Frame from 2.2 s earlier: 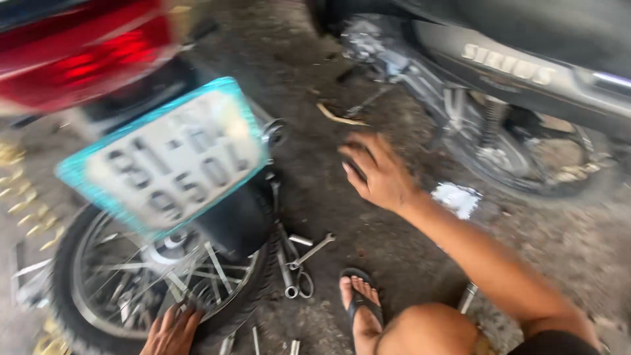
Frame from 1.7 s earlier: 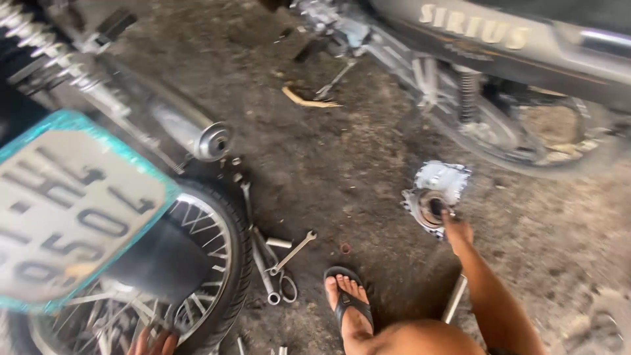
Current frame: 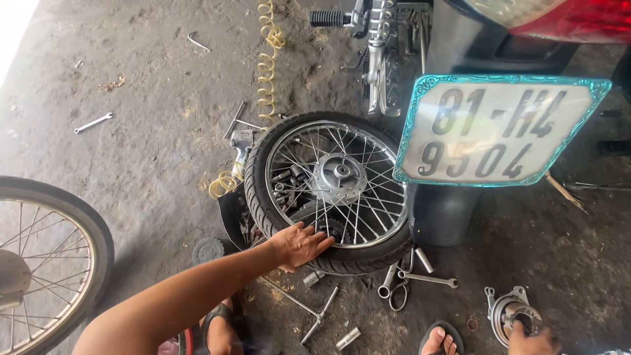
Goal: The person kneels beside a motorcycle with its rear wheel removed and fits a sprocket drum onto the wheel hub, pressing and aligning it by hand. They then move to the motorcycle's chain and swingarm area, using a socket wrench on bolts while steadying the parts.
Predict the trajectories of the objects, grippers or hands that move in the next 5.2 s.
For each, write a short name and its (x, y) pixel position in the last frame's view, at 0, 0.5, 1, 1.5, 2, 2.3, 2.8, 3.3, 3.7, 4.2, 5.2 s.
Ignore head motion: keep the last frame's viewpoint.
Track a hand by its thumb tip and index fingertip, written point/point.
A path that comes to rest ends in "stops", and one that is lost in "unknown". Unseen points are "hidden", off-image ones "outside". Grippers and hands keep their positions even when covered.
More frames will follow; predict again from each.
spoked motorcycle wheel with black tire and silver hub: (333, 191) (347, 204) (384, 274) (479, 315) (522, 299) (525, 308) (518, 317) (496, 321) (497, 295) (500, 246) (488, 199)
round metal brake plate with shoes: (514, 316) (522, 326) stops
left hand: (298, 270)/(332, 235) (322, 286)/(362, 248) (356, 354)/(383, 331) outside/(505, 304) outside outside/(605, 332) (402, 293)/(398, 279) (407, 285)/(402, 282) (410, 285)/(409, 278) (401, 289)/(403, 272) (403, 273)/(409, 254)
right hand: (515, 331)/(535, 337) (402, 309)/(423, 264) outside/(452, 322) outside outside/(630, 317) outside outside outside outside/(623, 327) (617, 223)/(622, 193) (599, 128)/(594, 112)

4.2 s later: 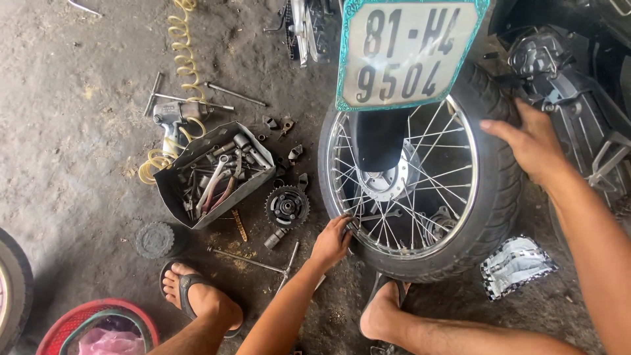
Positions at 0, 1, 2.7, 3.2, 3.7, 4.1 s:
spoked motorcycle wheel with black tire and silver hub: (419, 173) (405, 136) (392, 147) (387, 146) (384, 148) (401, 145)
left hand: (350, 230)/(349, 216) (348, 215)/(350, 197) (346, 181)/(342, 177) (339, 168)/(337, 167) (338, 163)/(339, 162) (276, 166)/(272, 156)
right hand: (486, 123)/(489, 103) (468, 56)/(465, 46) unknown

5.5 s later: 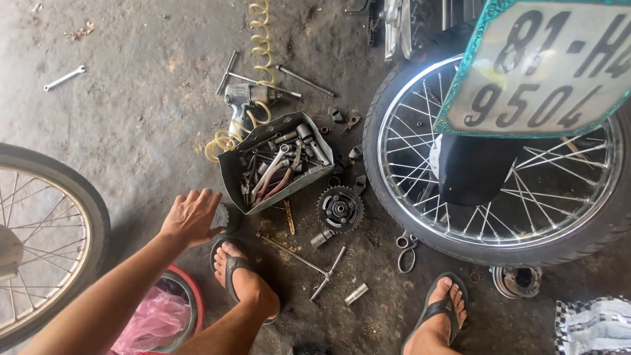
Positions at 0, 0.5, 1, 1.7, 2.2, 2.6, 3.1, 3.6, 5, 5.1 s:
round dark tub with ribbed lid: (222, 217) (222, 217) (233, 224) (382, 267) (367, 278) (359, 287) (363, 290) (360, 271) stops
left hand: (226, 232)/(215, 200) (226, 241)/(235, 199) (227, 240)/(236, 205) (357, 284)/(384, 276) (340, 288)/(376, 272) (329, 302)/(367, 272) (340, 311)/(375, 275) (357, 281)/(371, 253) (334, 238)/(345, 183) (342, 235)/(341, 178)

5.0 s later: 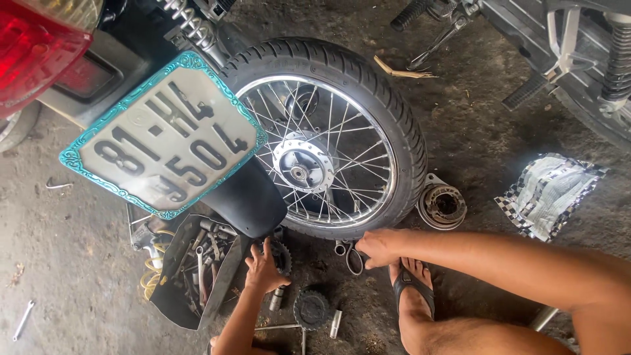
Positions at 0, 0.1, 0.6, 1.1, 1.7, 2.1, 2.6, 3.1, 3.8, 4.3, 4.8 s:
toothed sprocket drum: (273, 258) (273, 257) (300, 200) (294, 169) (294, 167) (297, 168) (303, 167) (299, 166) (302, 165) (303, 165) (310, 167)
left hand: (287, 287)/(266, 236) (290, 280)/(260, 236) (322, 214)/(298, 194) (322, 180)/(263, 155) (319, 166)/(264, 163) (321, 179)/(265, 164) (327, 183)/(268, 151) (325, 183)/(266, 150) (327, 181)/(267, 149) (328, 180)/(268, 148) (338, 187)/(274, 144)
right hand: (369, 269)/(367, 252) (370, 270)/(365, 253) (443, 276)/(443, 262) (419, 133)/(420, 133) (347, 81)/(370, 45) (355, 140)/(361, 134) (364, 230)/(341, 192) (362, 304)/(334, 263) (369, 219)/(345, 179) (353, 206)/(336, 177) (358, 259)/(352, 239)

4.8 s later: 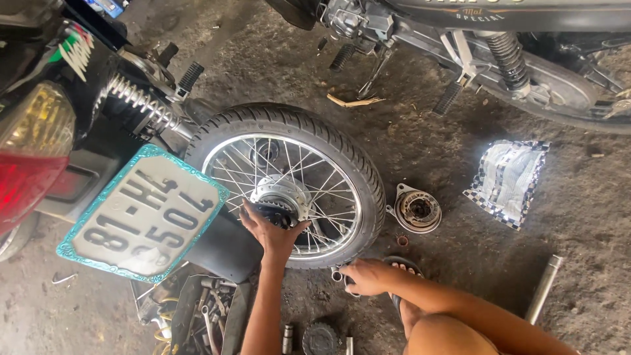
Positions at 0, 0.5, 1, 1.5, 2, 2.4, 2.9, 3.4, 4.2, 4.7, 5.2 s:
left hand: (308, 224)/(240, 200) (302, 223)/(242, 197) (303, 223)/(242, 197) (302, 224)/(244, 198) (303, 225)/(244, 198) (303, 224)/(244, 198) (309, 229)/(241, 206) (297, 236)/(264, 196) (294, 240)/(265, 196) (294, 240)/(252, 198) (290, 240)/(264, 217)
right hand: (345, 288)/(337, 269) (348, 291)/(346, 274) (351, 291)/(356, 279) (352, 291)/(353, 277) (352, 291)/(352, 274) (354, 296)/(352, 277) (350, 295)/(347, 277) (344, 247)/(344, 241) (338, 243)/(337, 237) (295, 208)/(290, 194) (287, 230)/(243, 199)

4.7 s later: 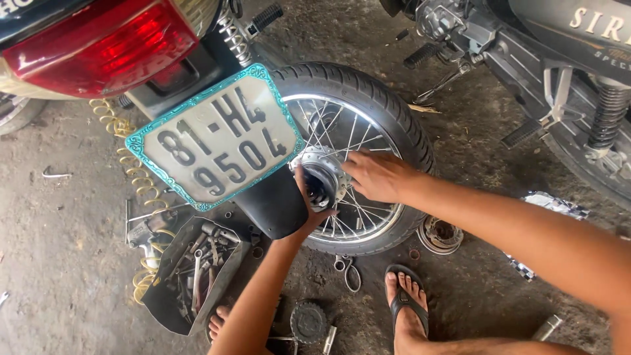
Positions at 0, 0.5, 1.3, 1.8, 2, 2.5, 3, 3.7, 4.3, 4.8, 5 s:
left hand: (334, 219)/(308, 164) (330, 218)/(312, 187) (312, 200)/(307, 196) (310, 199)/(309, 191) (309, 201)/(304, 196) (308, 198)/(302, 195) (307, 199)/(303, 192) (310, 200)/(305, 196) (310, 201)/(304, 194) (309, 201)/(301, 194) (333, 212)/(296, 171)
right hand: (353, 188)/(350, 173) (333, 207)/(302, 162) (324, 180)/(302, 162) (324, 182)/(298, 163) (323, 182)/(297, 164) (327, 182)/(296, 163) (324, 181)/(296, 163) (335, 189)/(297, 166) (329, 189)/(296, 165) stops

